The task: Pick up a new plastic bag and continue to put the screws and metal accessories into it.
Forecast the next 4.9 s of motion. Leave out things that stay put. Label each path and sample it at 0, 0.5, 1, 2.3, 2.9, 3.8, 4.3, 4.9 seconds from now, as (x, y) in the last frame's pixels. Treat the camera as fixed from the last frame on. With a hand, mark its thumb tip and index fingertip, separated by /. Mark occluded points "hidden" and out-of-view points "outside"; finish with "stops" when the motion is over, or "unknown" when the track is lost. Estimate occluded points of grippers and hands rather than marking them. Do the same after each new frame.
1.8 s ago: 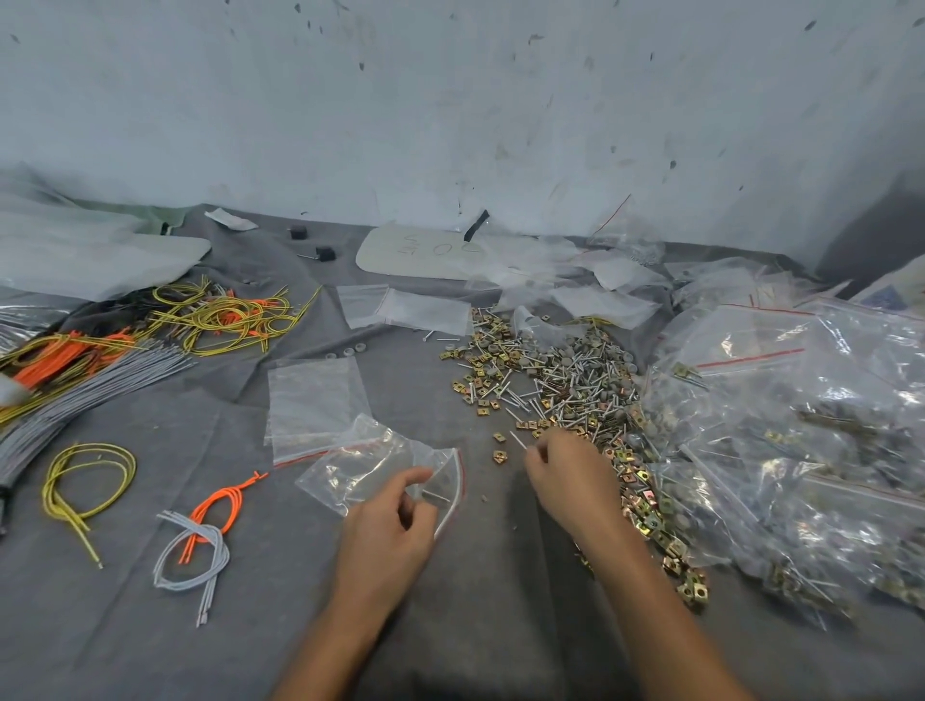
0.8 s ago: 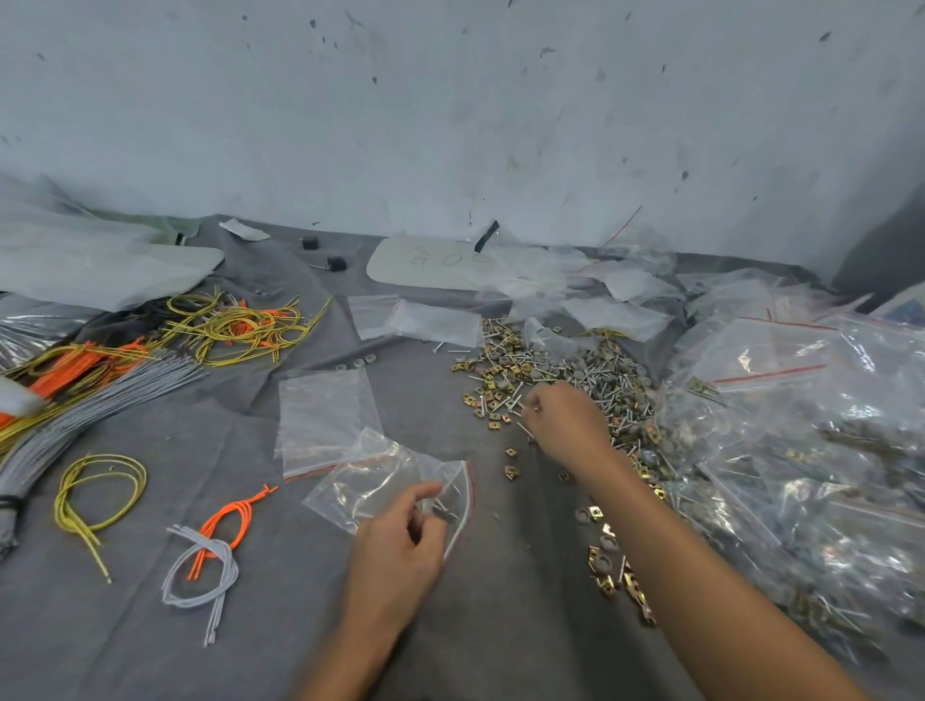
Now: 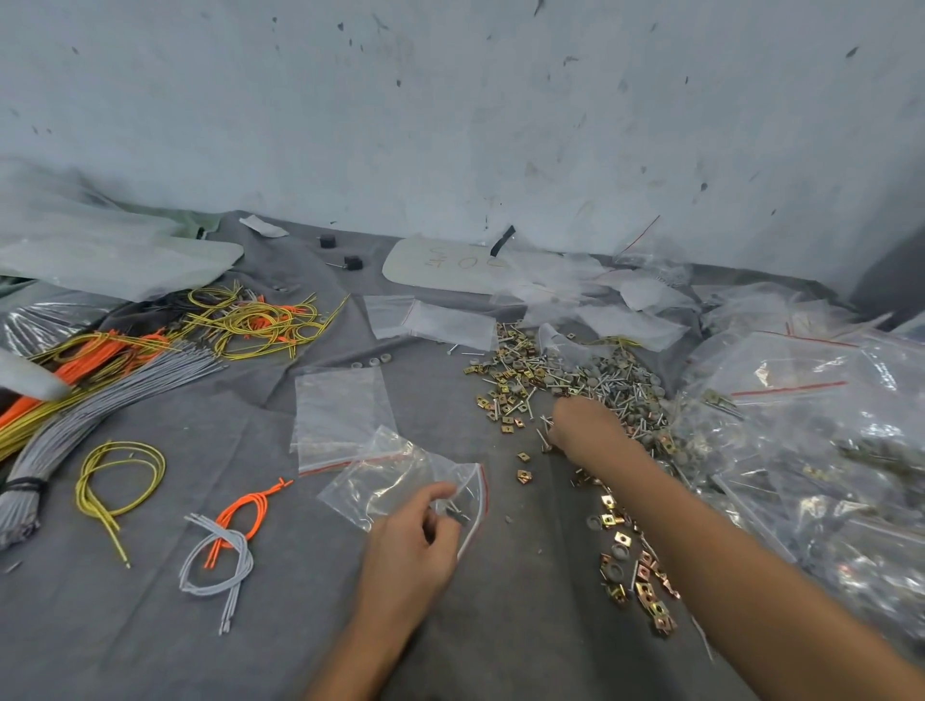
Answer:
clear zip bag with red seal: (405, 486) (405, 486) (403, 484) (405, 478) (404, 485) (399, 483) (403, 485) (412, 464)
few silver screws: (546, 422) (538, 428) (460, 511) (446, 508) hidden hidden hidden hidden
left hand: (444, 519)/(461, 490) (444, 520)/(460, 490) (446, 520)/(461, 489) (445, 521)/(456, 485) (450, 518)/(459, 483) (448, 521)/(457, 483) (448, 518)/(459, 485) (463, 493)/(470, 461)
right hand: (561, 425)/(568, 423) (540, 437)/(537, 444) (477, 519)/(473, 523) (459, 511)/(456, 505) (517, 476)/(523, 463) (456, 521)/(458, 501) (517, 461)/(521, 446) (486, 479)/(484, 476)

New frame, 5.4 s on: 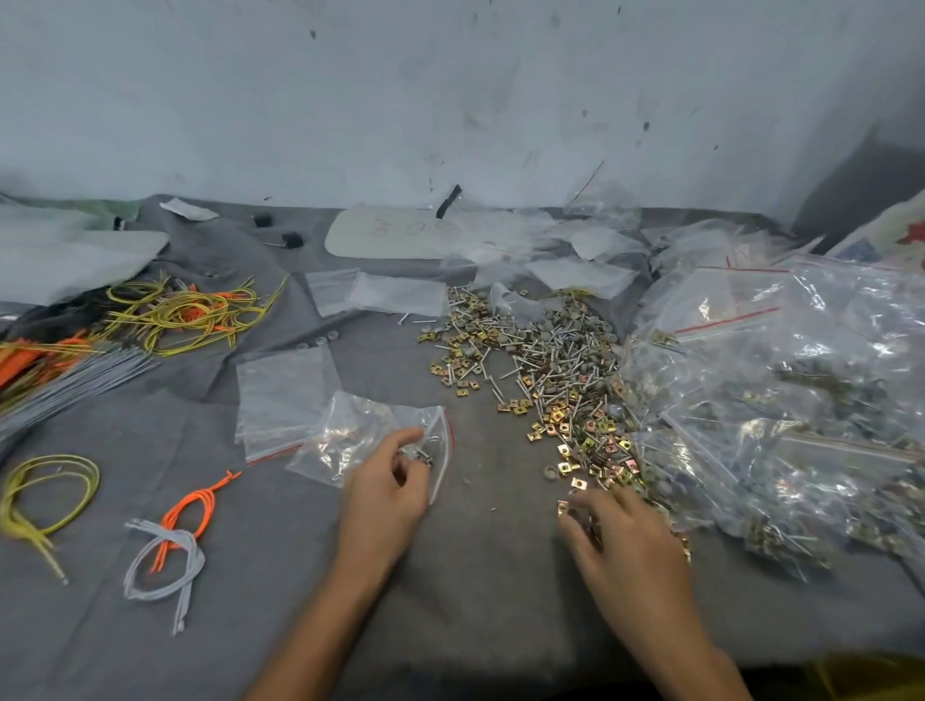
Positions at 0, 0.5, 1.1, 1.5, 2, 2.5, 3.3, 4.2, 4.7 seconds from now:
brass clip nut: (564, 507) (517, 477) (503, 448) (485, 454) hidden hidden hidden hidden hidden
right hand: (563, 526)/(568, 508) (528, 475)/(528, 468) (523, 440)/(520, 437) (502, 445)/(501, 441) (474, 456)/(474, 453) (431, 459)/(429, 452) (530, 465)/(520, 454) (542, 447)/(532, 443) (506, 398)/(512, 400)

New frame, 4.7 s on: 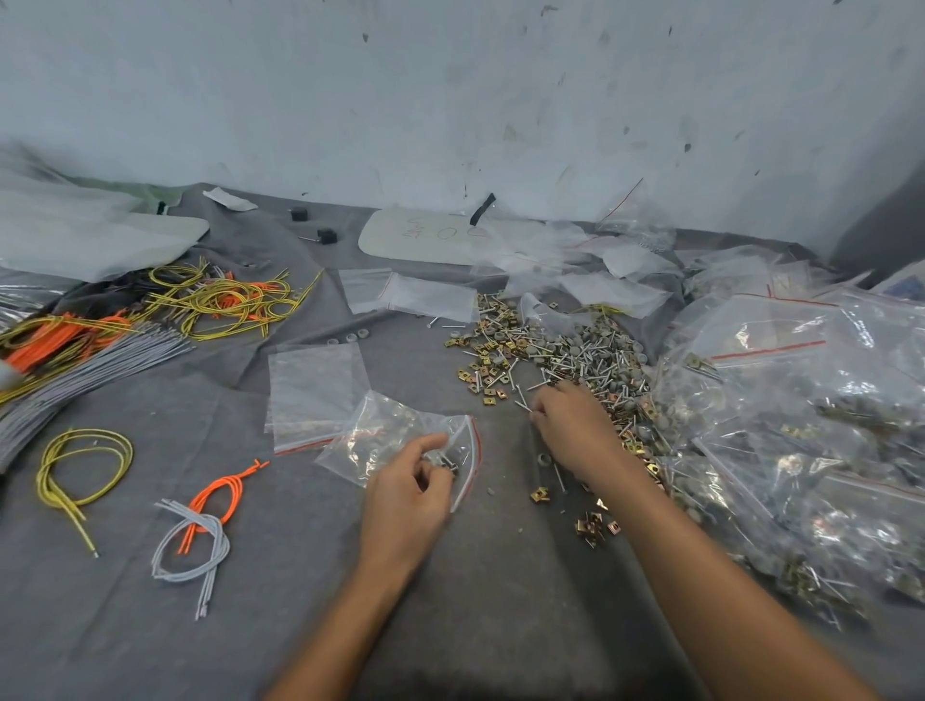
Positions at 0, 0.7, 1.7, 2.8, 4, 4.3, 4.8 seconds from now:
silver screw: (523, 406) (510, 423) hidden hidden hidden hidden hidden
right hand: (533, 411)/(538, 412) (526, 427)/(524, 431) (529, 422)/(528, 432) (509, 448)/(524, 457) (544, 355)/(535, 357) (546, 353)/(538, 350) (531, 363)/(531, 368)

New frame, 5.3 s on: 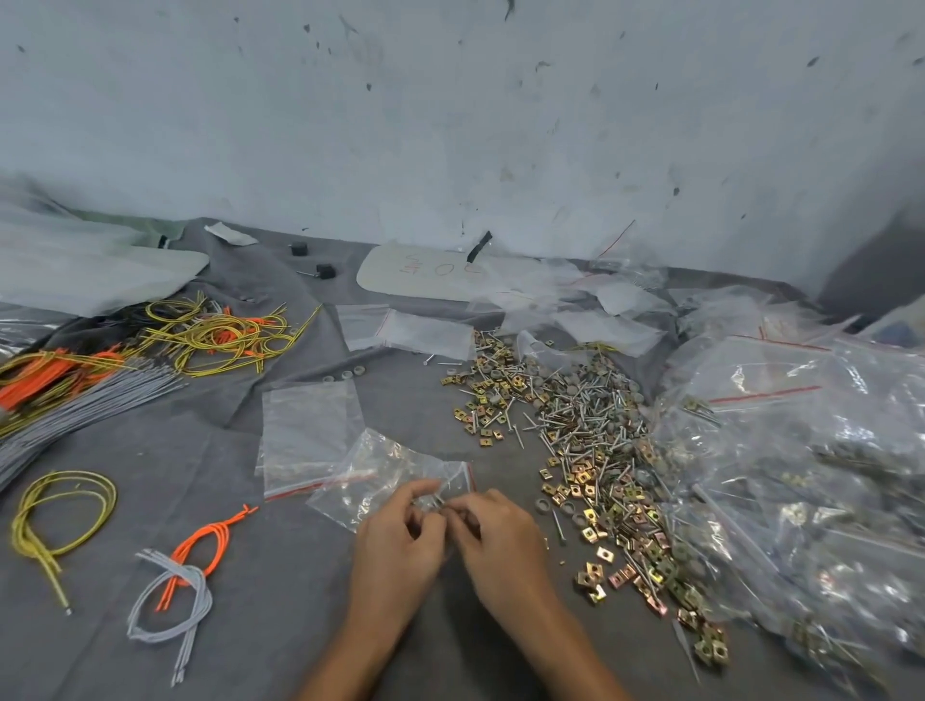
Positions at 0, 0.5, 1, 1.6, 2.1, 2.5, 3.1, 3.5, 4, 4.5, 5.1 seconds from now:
small metal washers: (345, 374) (345, 374) (345, 374) (337, 378) (388, 378) (460, 425) (455, 520) hidden hidden hidden hidden
left hand: (433, 519)/(445, 487) (431, 518)/(442, 487) (433, 515)/(443, 488) (426, 514)/(437, 477) (427, 514)/(438, 479) (425, 512)/(435, 488) (448, 532)/(459, 502) (445, 521)/(452, 495) stops
right hand: (447, 507)/(443, 505) (448, 518)/(450, 516) (380, 380)/(371, 378) (355, 376)/(337, 381) (395, 383)/(391, 384) (458, 441)/(455, 425) (462, 543)/(455, 509) (473, 529)/(478, 498) (461, 610)/(461, 576) (490, 566)/(478, 552) (481, 549)/(460, 526)

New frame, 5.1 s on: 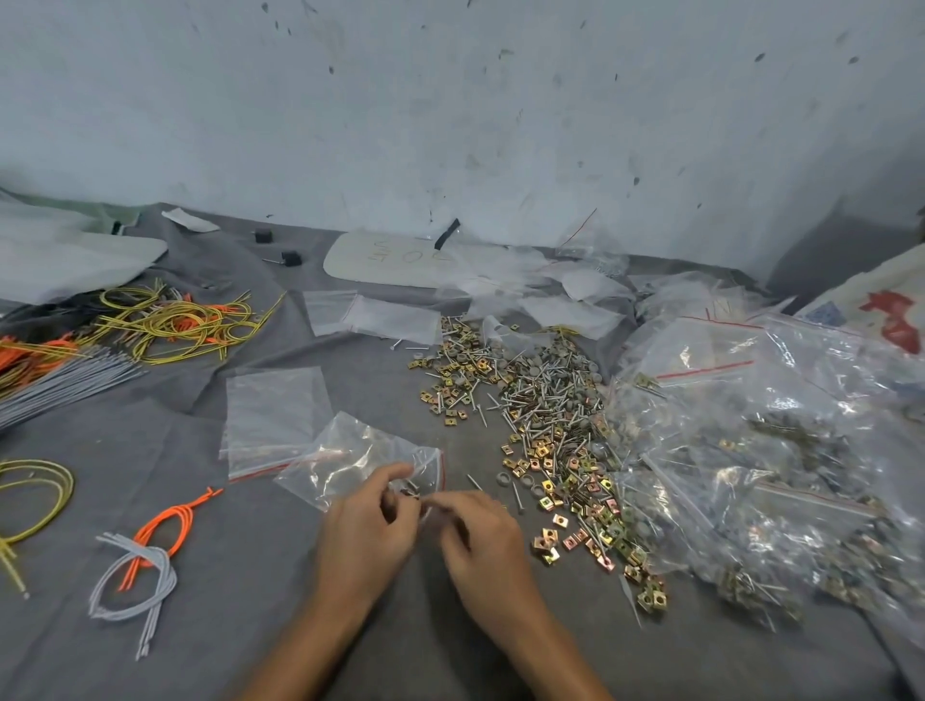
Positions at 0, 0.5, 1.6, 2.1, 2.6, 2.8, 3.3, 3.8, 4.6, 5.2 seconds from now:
left hand: (406, 499)/(414, 468) (401, 496)/(414, 468) (401, 497)/(412, 469) (403, 494)/(416, 465) (403, 496)/(416, 466) (402, 496)/(415, 468) (404, 496)/(412, 465) (407, 495)/(413, 466) (398, 488)/(403, 463) (416, 524)/(421, 494)
right hand: (444, 520)/(424, 498) (501, 474)/(497, 469) (430, 502)/(410, 487) (510, 375)/(508, 387) (498, 383)/(505, 381) (496, 379)/(500, 380) (425, 504)/(432, 498) (416, 511)/(396, 492) (446, 500)/(433, 486) (448, 501)/(436, 492)

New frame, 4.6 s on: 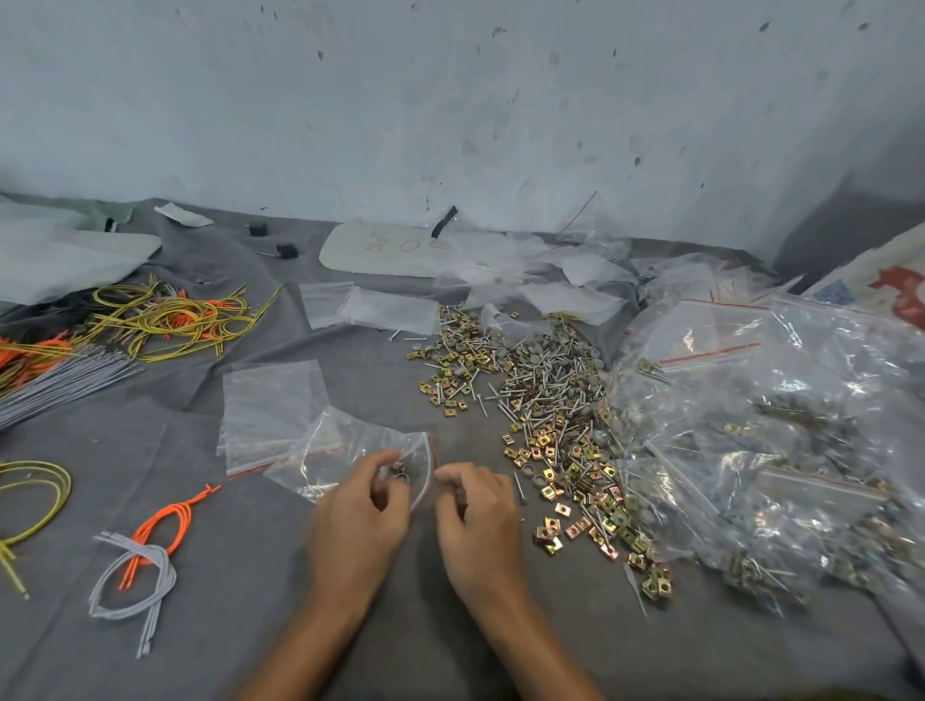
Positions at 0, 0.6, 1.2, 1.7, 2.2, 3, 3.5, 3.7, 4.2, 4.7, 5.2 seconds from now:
clear zip bag with red seal: (350, 458) (358, 458) (351, 480) (377, 551) outside outside outside outside (528, 687) (611, 638) (810, 408)
left hand: (397, 480)/(402, 456) (417, 516)/(422, 486) (405, 554)/(413, 502) (358, 566)/(357, 541) (406, 671)/(376, 623) outside outside outside/(370, 676) (397, 677)/(396, 619) (544, 642)/(527, 601) (421, 591)/(432, 577)
right hand: (446, 492)/(433, 478) (449, 492)/(436, 484) (438, 479)/(419, 445) (422, 514)/(409, 505) (558, 630)/(556, 587) outside outside (638, 677)/(624, 674) (659, 659)/(667, 669) (577, 628)/(580, 615) (857, 373)/(847, 389)

